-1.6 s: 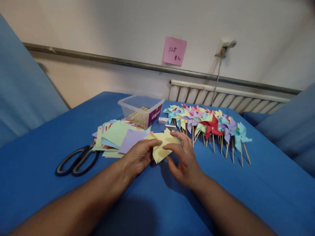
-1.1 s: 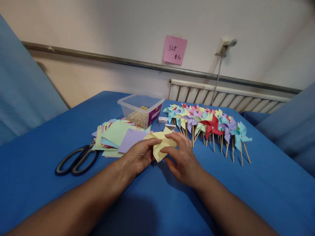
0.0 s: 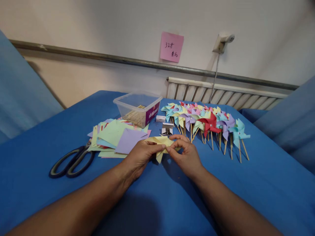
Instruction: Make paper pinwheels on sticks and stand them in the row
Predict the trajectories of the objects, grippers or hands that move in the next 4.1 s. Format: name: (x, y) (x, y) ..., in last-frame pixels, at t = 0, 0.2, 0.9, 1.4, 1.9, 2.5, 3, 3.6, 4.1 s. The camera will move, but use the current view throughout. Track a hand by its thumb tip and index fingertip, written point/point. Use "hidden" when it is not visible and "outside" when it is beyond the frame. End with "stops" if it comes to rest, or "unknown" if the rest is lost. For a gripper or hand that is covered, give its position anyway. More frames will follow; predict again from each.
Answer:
yellow paper pinwheel: (163, 145) (163, 145) (166, 154) (167, 154) (168, 145) (160, 140) (162, 142) (164, 143) (164, 143)
left hand: (168, 146)/(168, 146) (168, 146)/(168, 147) (166, 154)/(169, 152) (166, 155)/(165, 154) (169, 147)/(172, 144) (160, 139)/(162, 134) (165, 144)/(166, 140) (167, 146)/(167, 143) (167, 147)/(168, 144)
right hand: (168, 148)/(170, 152) (168, 147)/(170, 152) (172, 142)/(170, 141) (166, 151)/(169, 142) (170, 142)/(176, 138) (171, 152)/(166, 139) (168, 148)/(168, 150) (170, 149)/(170, 152) (169, 148)/(171, 152)

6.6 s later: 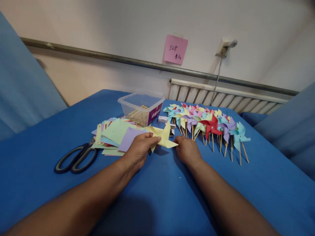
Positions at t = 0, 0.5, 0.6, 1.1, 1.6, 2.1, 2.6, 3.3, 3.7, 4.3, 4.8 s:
yellow paper pinwheel: (162, 138) (163, 138) (163, 138) (163, 139) (163, 139) (164, 138) (167, 139) stops
small metal thumbtack: hidden hidden hidden hidden hidden (177, 137) (168, 143) (169, 144) (169, 144) (169, 145) hidden
right hand: (179, 145)/(175, 145) (180, 145)/(177, 146) (180, 146)/(177, 147) (180, 146)/(178, 148) (180, 146)/(178, 145) (180, 139)/(179, 140) (173, 145)/(172, 147) stops

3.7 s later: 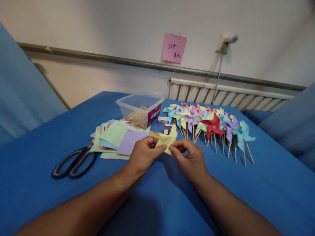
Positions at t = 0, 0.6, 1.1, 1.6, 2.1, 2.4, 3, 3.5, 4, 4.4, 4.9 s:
yellow paper pinwheel: (166, 142) (167, 143) (168, 143) (168, 143) (168, 143) (169, 144) (169, 146) (170, 146) (171, 145) (170, 145) (173, 137)
left hand: (168, 145)/(164, 146) (168, 146)/(164, 148) (167, 147)/(166, 145) (167, 148)/(166, 146) (168, 149)/(166, 147) (168, 150)/(166, 148) (168, 152)/(167, 150) (169, 152)/(168, 150) (171, 149)/(167, 150) (169, 147)/(165, 149) (169, 149)/(166, 140)
right hand: (172, 148)/(171, 150) (172, 148)/(172, 151) (172, 147)/(172, 149) (169, 148)/(171, 140) (169, 149)/(169, 145) (169, 150)/(168, 143) (169, 150)/(168, 144) (170, 151)/(168, 144) (170, 148)/(170, 142) (170, 148)/(169, 142) (178, 144)/(176, 144)

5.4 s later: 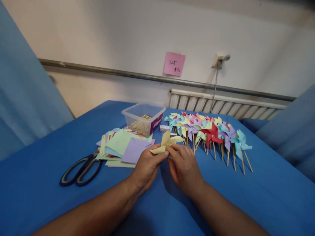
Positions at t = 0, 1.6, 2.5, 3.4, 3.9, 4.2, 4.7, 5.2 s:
yellow paper pinwheel: (166, 144) (169, 164) (164, 151) (165, 147) (166, 149) (166, 150) stops
wooden stick: hidden hidden (172, 148) (177, 180) (178, 181) (179, 177) (179, 180) (178, 180)
left hand: (171, 153)/(172, 144) (172, 164)/(173, 162) (168, 152)/(166, 152) (167, 148)/(163, 148) (167, 150)/(164, 149) (168, 151)/(166, 150) (170, 152)/(168, 152) (170, 153)/(168, 152)

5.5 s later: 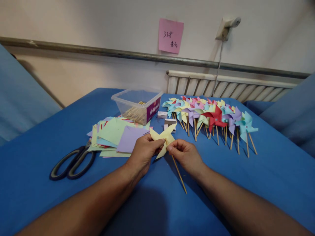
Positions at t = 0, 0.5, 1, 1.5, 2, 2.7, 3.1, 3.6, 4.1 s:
wooden stick: (177, 168) (177, 169) (176, 168) (175, 168) (175, 168) (175, 168) (175, 167) (174, 166) (168, 162)
right hand: (167, 147)/(170, 151) (167, 147)/(169, 151) (166, 146)/(170, 151) (165, 148)/(171, 151) (165, 148)/(171, 151) (165, 148)/(171, 151) (166, 147)/(173, 151) (165, 149)/(174, 151) (176, 136)/(179, 135)

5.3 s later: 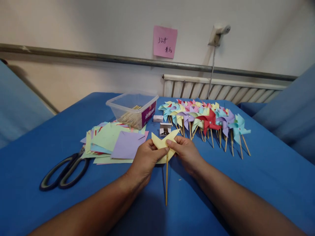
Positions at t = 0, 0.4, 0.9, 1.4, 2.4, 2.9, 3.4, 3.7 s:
yellow paper pinwheel: (165, 144) (164, 144) (153, 135) (163, 132) (155, 136) (162, 133) (157, 140) (156, 140)
wooden stick: (167, 176) (165, 176) (157, 159) (162, 160) (156, 168) (158, 163) (152, 171) (144, 171)
small metal thumbtack: hidden hidden hidden (162, 132) (155, 136) (162, 132) (157, 139) (156, 140)
left hand: (171, 148)/(166, 142) (170, 149)/(164, 142) (157, 137)/(152, 134) (156, 136)/(154, 132) (155, 136)/(155, 135) (156, 138)/(158, 144) (159, 139)/(161, 146) (157, 139)/(160, 136)
right hand: (167, 140)/(171, 147) (165, 141)/(171, 148) (156, 155)/(160, 154) (160, 149)/(162, 155) (154, 157)/(156, 162) (158, 152)/(158, 154) (150, 162)/(152, 165) (159, 153)/(162, 148)

